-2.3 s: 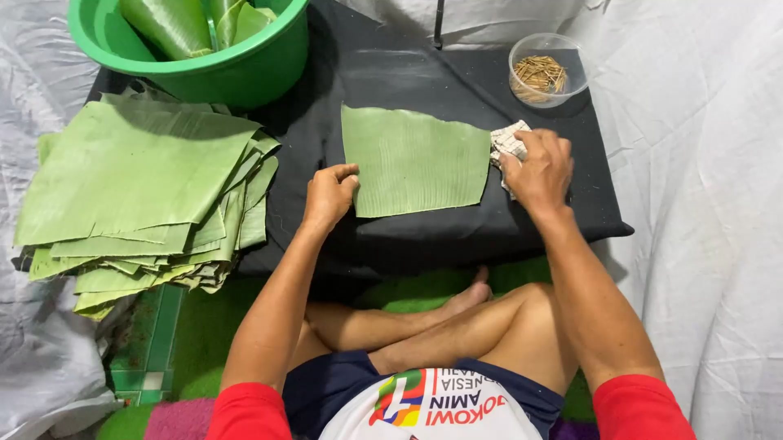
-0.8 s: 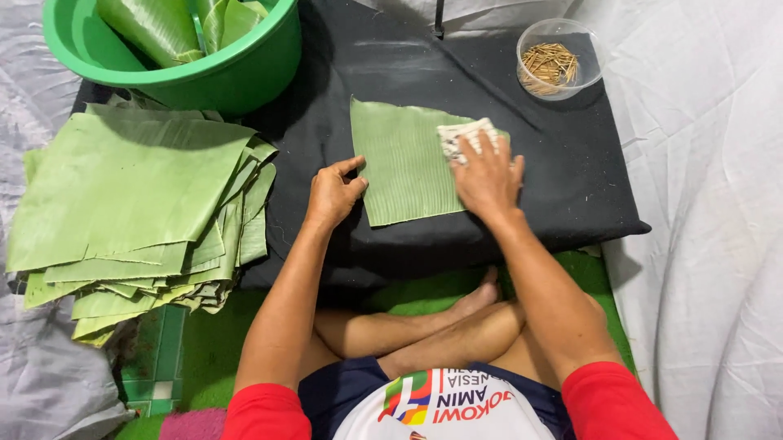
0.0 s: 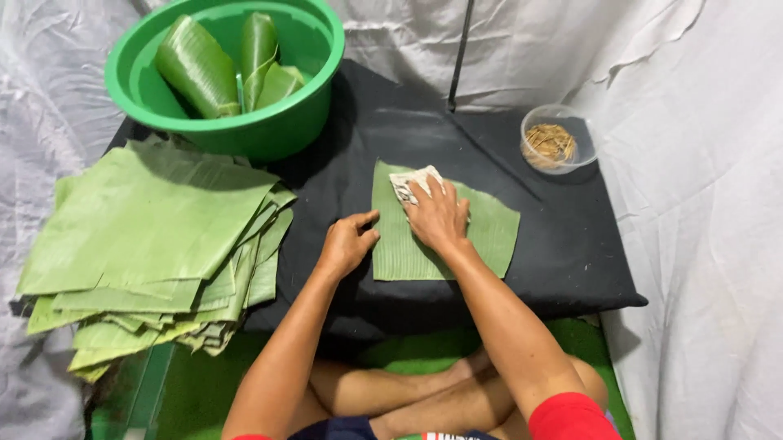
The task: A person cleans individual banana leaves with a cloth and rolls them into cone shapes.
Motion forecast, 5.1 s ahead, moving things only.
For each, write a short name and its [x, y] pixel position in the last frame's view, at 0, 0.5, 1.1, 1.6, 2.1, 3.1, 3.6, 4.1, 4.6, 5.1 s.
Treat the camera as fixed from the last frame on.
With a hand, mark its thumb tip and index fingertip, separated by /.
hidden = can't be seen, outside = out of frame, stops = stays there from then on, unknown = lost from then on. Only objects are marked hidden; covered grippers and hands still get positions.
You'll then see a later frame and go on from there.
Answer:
white checkered cloth: [420, 191] [473, 191] [512, 203] [409, 225] [475, 218] [479, 213] [483, 218] [484, 217] [482, 215] [524, 215]
right hand: [408, 206]/[412, 186] [466, 204]/[471, 186] [503, 217]/[508, 201] [391, 250]/[396, 225] [458, 235]/[466, 212] [461, 230]/[471, 209] [463, 236]/[473, 215] [463, 235]/[473, 215] [462, 233]/[471, 215] [513, 232]/[517, 215]

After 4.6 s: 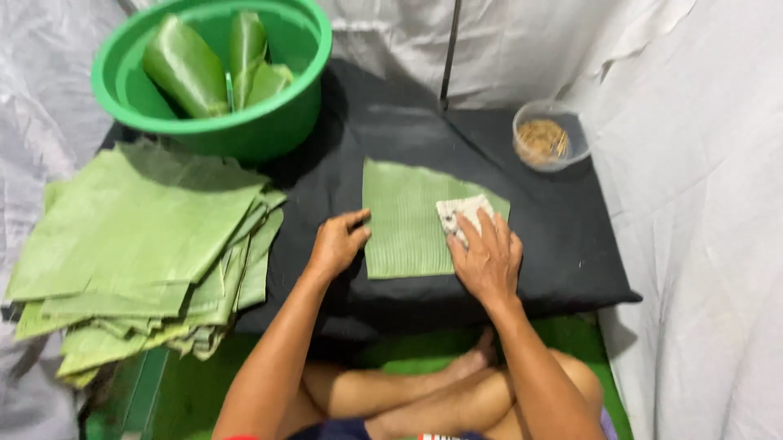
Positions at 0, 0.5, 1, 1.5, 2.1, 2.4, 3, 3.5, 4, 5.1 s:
trimmed banana leaf piece: [428, 221] [428, 221] [428, 221] [428, 221] [428, 221] [428, 221] [428, 221] [428, 221] [436, 229] [432, 198]
white checkered cloth: [469, 220] [512, 218] [397, 197] [402, 185] [467, 183] [410, 235] [452, 246] [521, 252] [575, 270] [575, 270]
left hand: [367, 234]/[369, 213] [366, 237]/[367, 213] [366, 236]/[367, 214] [382, 245]/[384, 232] [393, 267]/[384, 233] [404, 291]/[380, 232] [402, 290]/[382, 233] [403, 295]/[384, 234] [394, 291]/[392, 250] [372, 143]/[381, 140]
right hand: [450, 238]/[459, 219] [503, 235]/[506, 219] [394, 212]/[393, 194] [398, 192]/[395, 175] [458, 183]/[459, 170] [399, 246]/[398, 225] [439, 248]/[441, 231] [504, 254]/[506, 236] [482, 286]/[493, 253] [518, 207]/[516, 198]

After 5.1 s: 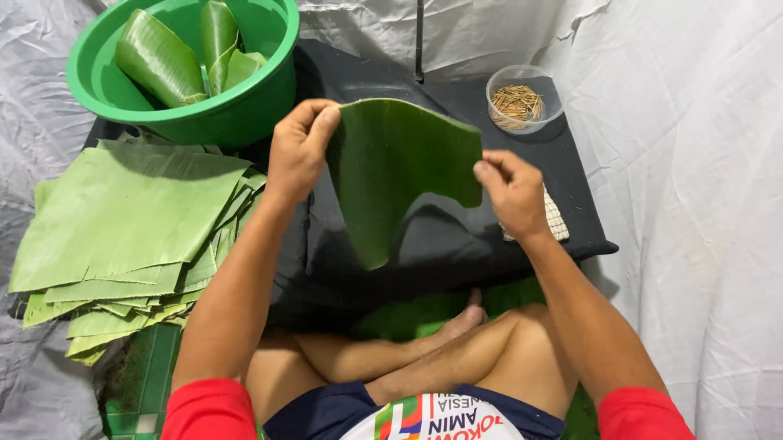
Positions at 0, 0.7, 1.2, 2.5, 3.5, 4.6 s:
trimmed banana leaf piece: [398, 165] [424, 175] [418, 182] stops
white checkered cloth: [544, 218] [544, 218] [518, 193] [466, 175] [463, 153] [429, 121]
left hand: [333, 112]/[342, 110] [359, 199]/[352, 163] [359, 214]/[358, 203] [360, 227]/[355, 206] [362, 227]/[358, 206] [378, 186]/[373, 166]
right hand: [478, 168]/[476, 159] [500, 166]/[511, 146] [525, 206]/[526, 186] [465, 182]/[469, 168] [460, 163]/[463, 150] [426, 142]/[426, 130]

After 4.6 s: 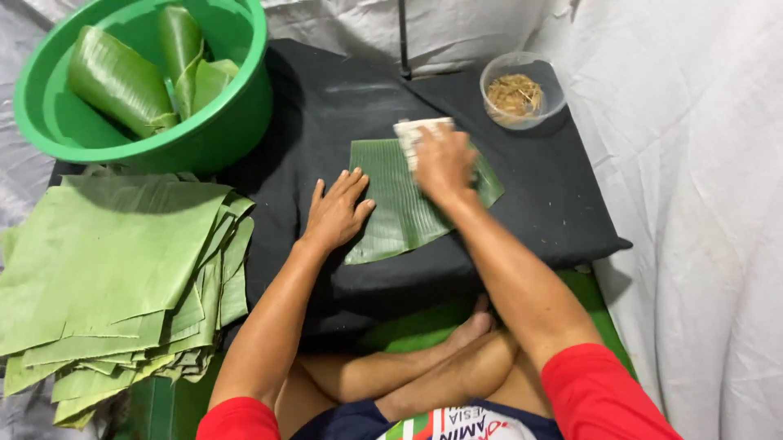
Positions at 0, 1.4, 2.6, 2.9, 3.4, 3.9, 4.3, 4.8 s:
white checkered cloth: [425, 142] [486, 180] [437, 189] [418, 200] [493, 174] [426, 161] [420, 155] [474, 150]
right hand: [421, 148]/[420, 134] [474, 189]/[482, 172] [433, 202]/[433, 181] [415, 213]/[414, 193] [488, 183]/[493, 166] [423, 174]/[423, 157] [416, 163]/[414, 148] [468, 160]/[469, 144]

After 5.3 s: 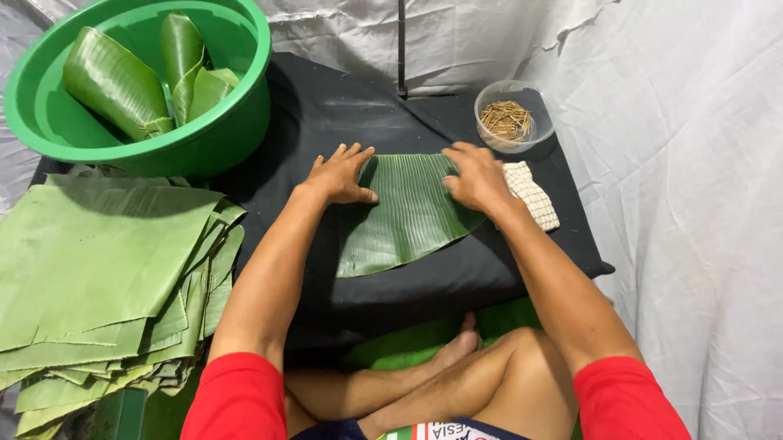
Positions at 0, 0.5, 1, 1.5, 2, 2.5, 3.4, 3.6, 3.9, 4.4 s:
trimmed banana leaf piece: [410, 209] [404, 203] [384, 174] [408, 236] [387, 254] [380, 255] [367, 173] [367, 177] [383, 185] [401, 225]
left hand: [375, 200]/[370, 150] [364, 158]/[368, 146] [345, 223]/[316, 189] [366, 249]/[308, 230] [337, 248]/[320, 199] [333, 236]/[357, 204] [324, 208]/[308, 198] [339, 207]/[325, 200] [349, 215]/[334, 207] [339, 246]/[331, 221]
right hand: [449, 182]/[444, 154] [444, 163]/[437, 145] [436, 233]/[426, 233] [387, 294]/[383, 292] [444, 242]/[453, 217] [444, 234]/[468, 196] [490, 207]/[492, 200] [472, 223]/[453, 232] [446, 221]/[429, 223] [459, 237]/[460, 213]

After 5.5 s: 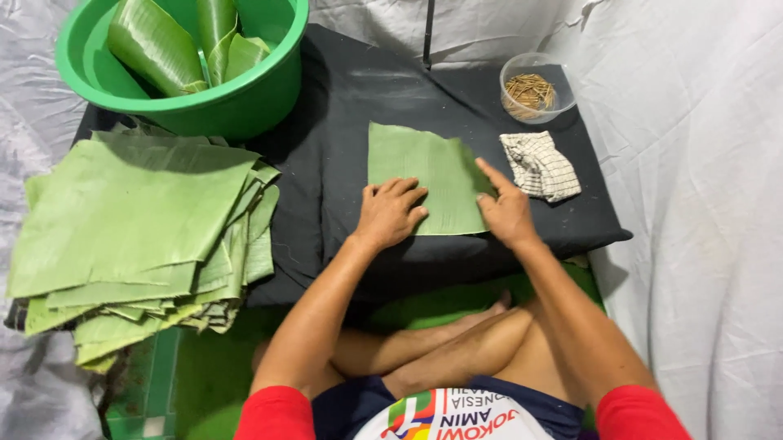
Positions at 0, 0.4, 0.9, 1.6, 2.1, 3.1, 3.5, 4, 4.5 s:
trimmed banana leaf piece: [426, 182] [434, 180] stops
white checkered cloth: [540, 166] [540, 166] [540, 166] [540, 166] [540, 166] [540, 166] [540, 166] [533, 154] [509, 146]
left hand: [425, 210]/[426, 191] [428, 209]/[426, 189] [424, 208]/[422, 188] [427, 211]/[426, 189] [431, 204]/[429, 184] [432, 206]/[431, 185] [434, 205]/[429, 186] [428, 207]/[421, 187] [391, 210]/[382, 174]
right hand: [486, 202]/[478, 161] [483, 197]/[490, 166] [480, 200]/[484, 171] [486, 196]/[488, 176] [489, 197]/[490, 178] [492, 196]/[495, 177] [498, 179]/[494, 159] [507, 183]/[513, 152] [512, 163]/[512, 139]

